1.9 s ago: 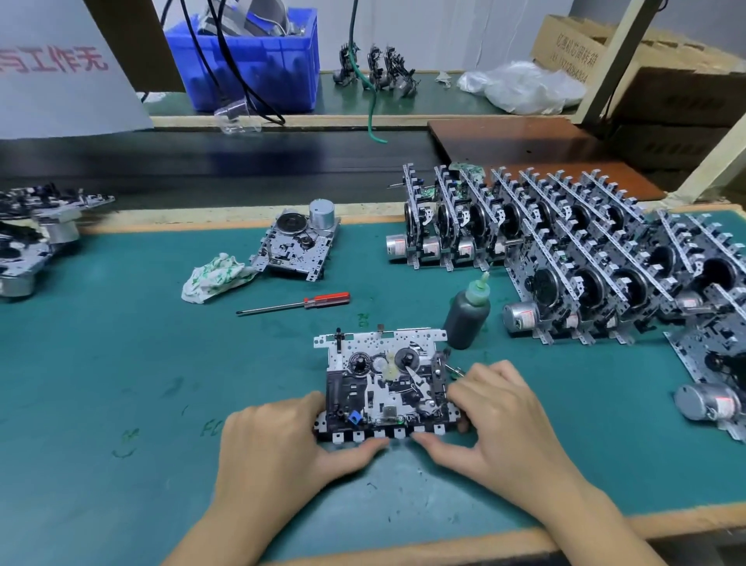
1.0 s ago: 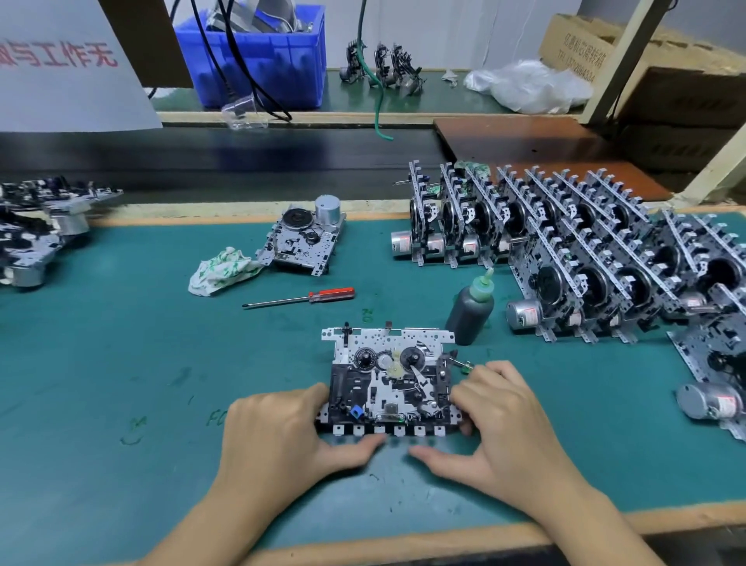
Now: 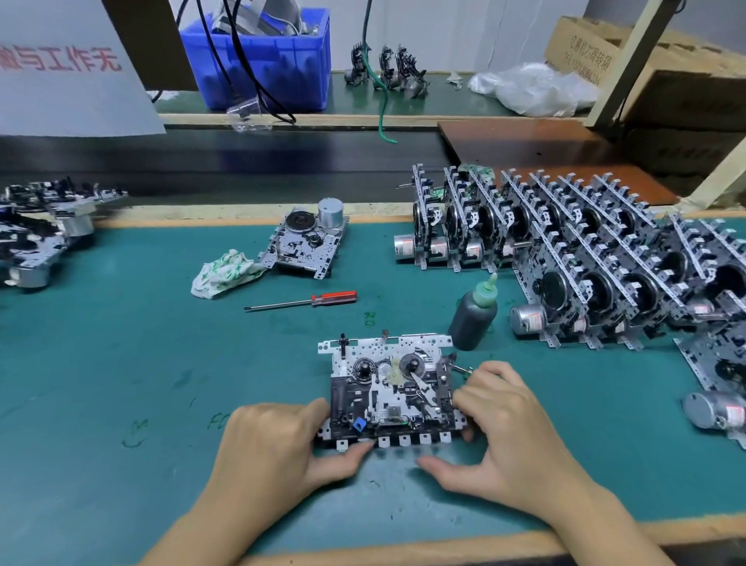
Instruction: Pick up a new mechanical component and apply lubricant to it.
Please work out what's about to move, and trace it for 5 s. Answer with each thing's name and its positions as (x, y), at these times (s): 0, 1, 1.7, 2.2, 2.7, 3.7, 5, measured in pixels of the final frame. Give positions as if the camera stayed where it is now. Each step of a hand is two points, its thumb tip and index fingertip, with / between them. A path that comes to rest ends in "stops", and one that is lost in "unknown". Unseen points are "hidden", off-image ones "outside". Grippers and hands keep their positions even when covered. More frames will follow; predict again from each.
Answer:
left hand: (369, 432)/(300, 449) (380, 447)/(313, 453) (330, 353)/(290, 407) (413, 365)/(428, 345) (409, 366)/(436, 338) (415, 366)/(437, 329) (373, 369)/(376, 355)
right hand: (415, 445)/(475, 435) (416, 436)/(474, 434) (434, 359)/(456, 409) (407, 404)/(404, 356) (404, 404)/(403, 362) (405, 398)/(405, 356) (383, 379)/(418, 357)

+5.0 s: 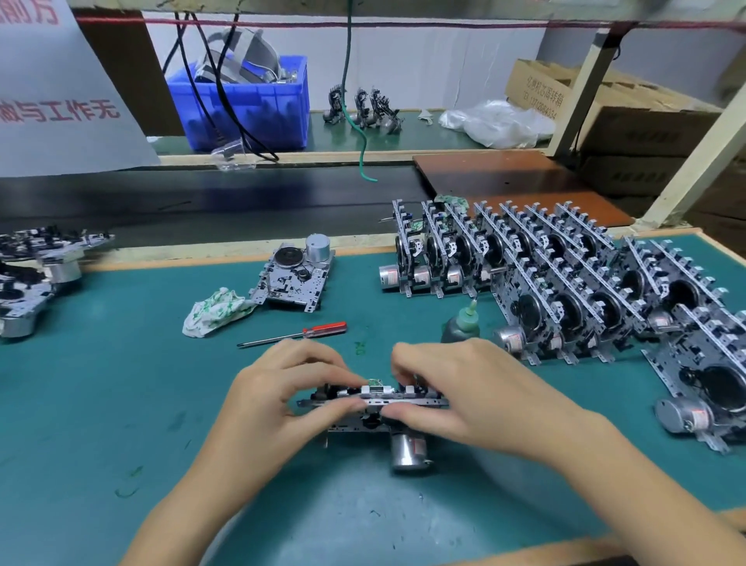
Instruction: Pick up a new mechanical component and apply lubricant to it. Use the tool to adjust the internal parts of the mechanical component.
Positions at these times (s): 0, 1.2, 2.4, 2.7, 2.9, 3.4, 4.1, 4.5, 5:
metal cassette mechanism with motor: (379, 412) outside hidden hidden hidden hidden hidden hidden hidden
metal cassette mechanism with motor: hidden hidden hidden hidden hidden outside (53, 287) (361, 340) (400, 409)
left hand: (368, 399)/(371, 385) outside (349, 277)/(345, 311) (111, 324)/(129, 321) outside outside (69, 278)/(38, 229) (337, 379)/(371, 346) (395, 474)/(373, 348)
right hand: (378, 407)/(409, 383) outside (348, 270)/(376, 273) (95, 308)/(114, 305) (23, 302)/(21, 306) outside (91, 301)/(55, 286) (389, 398)/(356, 386) (476, 417)/(464, 427)

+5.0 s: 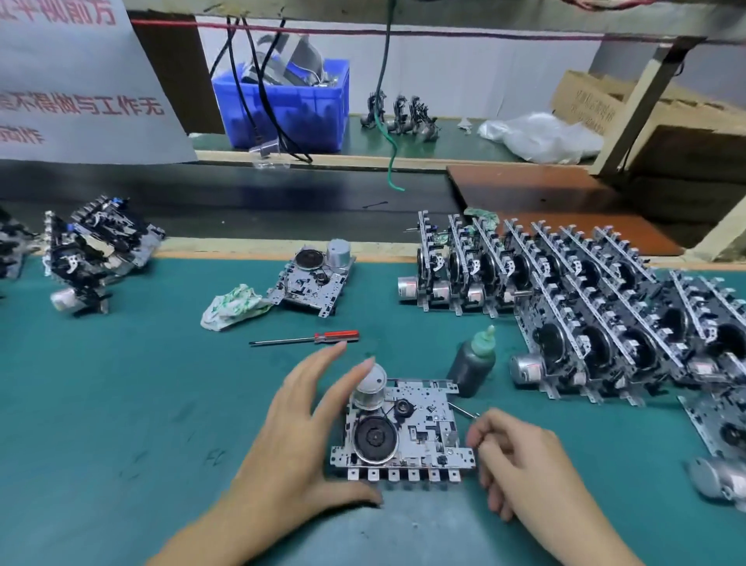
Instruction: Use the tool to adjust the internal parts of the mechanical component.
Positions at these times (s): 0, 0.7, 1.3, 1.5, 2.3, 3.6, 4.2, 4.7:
metal cassette mechanism with motor: (402, 429) (396, 430) (389, 429) (391, 435) (350, 405) (352, 402) (355, 402) (360, 405)
green-handled screwdriver: (465, 412) (465, 412) (465, 412) (465, 412) (465, 412) hidden (465, 487) (476, 482)
left hand: (389, 497)/(380, 364) (376, 484)/(372, 354) (381, 510)/(372, 357) (378, 518)/(372, 362) (305, 334)/(413, 368) (328, 343)/(393, 374) (331, 346)/(393, 378) (337, 346)/(394, 378)
right hand: (483, 448)/(468, 457) (463, 440)/(457, 457) (430, 441)/(431, 392) (397, 523)/(400, 364) (371, 447)/(324, 444) (381, 408)/(396, 453) (384, 407)/(416, 466) (386, 410)/(440, 450)

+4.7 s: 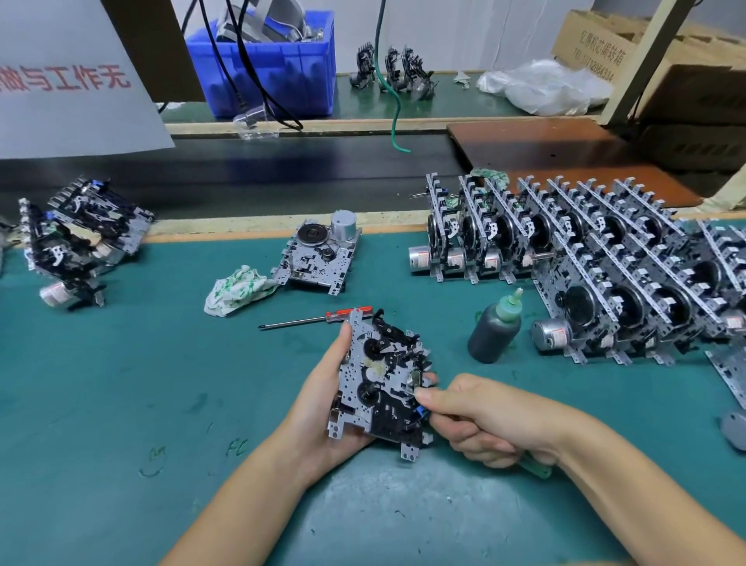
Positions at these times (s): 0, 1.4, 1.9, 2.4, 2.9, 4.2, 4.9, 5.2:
metal cassette mechanism with motor: (382, 384) (376, 394) (380, 399) (379, 398) (379, 397) (378, 394) (384, 421) (411, 422)
green-handled screwdriver: (515, 457) (505, 402) (511, 432) stops
dark lubricant bottle with green nozzle: (495, 328) (495, 328) (493, 331) (515, 339) (524, 348) (523, 335) (483, 330) (483, 330)
left hand: (353, 325)/(415, 355) (327, 323)/(425, 362) (356, 340)/(425, 363) (355, 340)/(425, 365) (355, 339)/(425, 362) (349, 339)/(421, 366) (364, 335)/(421, 384) (402, 311)/(425, 368)
right hand: (411, 388)/(473, 427) (475, 339)/(445, 363) (469, 349)/(494, 322) (504, 339)/(498, 313) (529, 323)/(502, 337) (496, 336)/(515, 318) (473, 416)/(471, 340) (454, 463)/(485, 416)

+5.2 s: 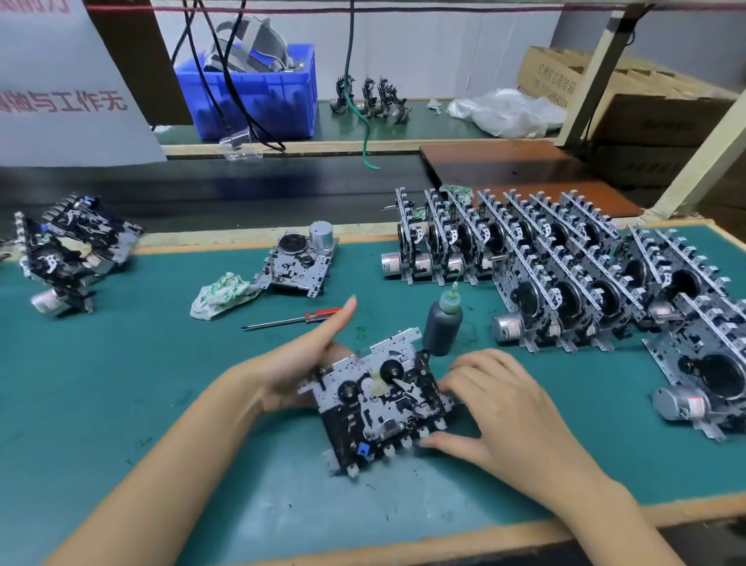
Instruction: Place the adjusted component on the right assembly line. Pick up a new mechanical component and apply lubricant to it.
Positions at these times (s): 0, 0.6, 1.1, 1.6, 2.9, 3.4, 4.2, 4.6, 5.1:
left hand: (365, 300)/(391, 354) (386, 452)/(322, 468) (372, 480)/(310, 454) (359, 441)/(295, 451) (376, 444)/(304, 456) (385, 478)/(314, 462) (330, 363)/(288, 410) (404, 366)/(402, 359) (410, 366)/(410, 357)
right hand: (418, 438)/(447, 397) (410, 431)/(451, 418) (402, 434)/(457, 423) (407, 440)/(457, 424) (401, 451)/(453, 432) (407, 442)/(459, 432) (408, 371)/(458, 410) (399, 403)/(399, 366) (393, 405)/(393, 364)

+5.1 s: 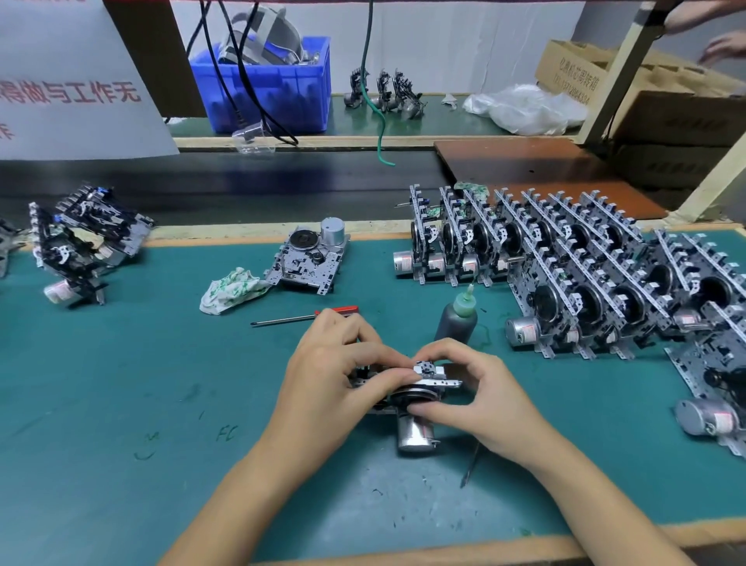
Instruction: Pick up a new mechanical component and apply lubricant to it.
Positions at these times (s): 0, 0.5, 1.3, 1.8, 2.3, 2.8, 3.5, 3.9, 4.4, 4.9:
metal cassette mechanism with motor: (396, 394) (397, 394) (396, 394) (397, 398) (397, 395) (398, 397) (397, 394) (702, 336) outside outside
left hand: (423, 371)/(423, 362) (420, 367)/(424, 363) (417, 370)/(422, 366) (419, 371)/(424, 365) (421, 373)/(426, 366) (419, 371)/(426, 367) (392, 373)/(382, 369) (737, 263)/(693, 258) outside outside
right hand: (404, 410)/(404, 368) (406, 411)/(408, 373) (437, 405)/(459, 407) (403, 410)/(404, 374) (402, 409)/(407, 374) (431, 399)/(466, 403) (390, 382)/(432, 373) (733, 281)/outside outside outside

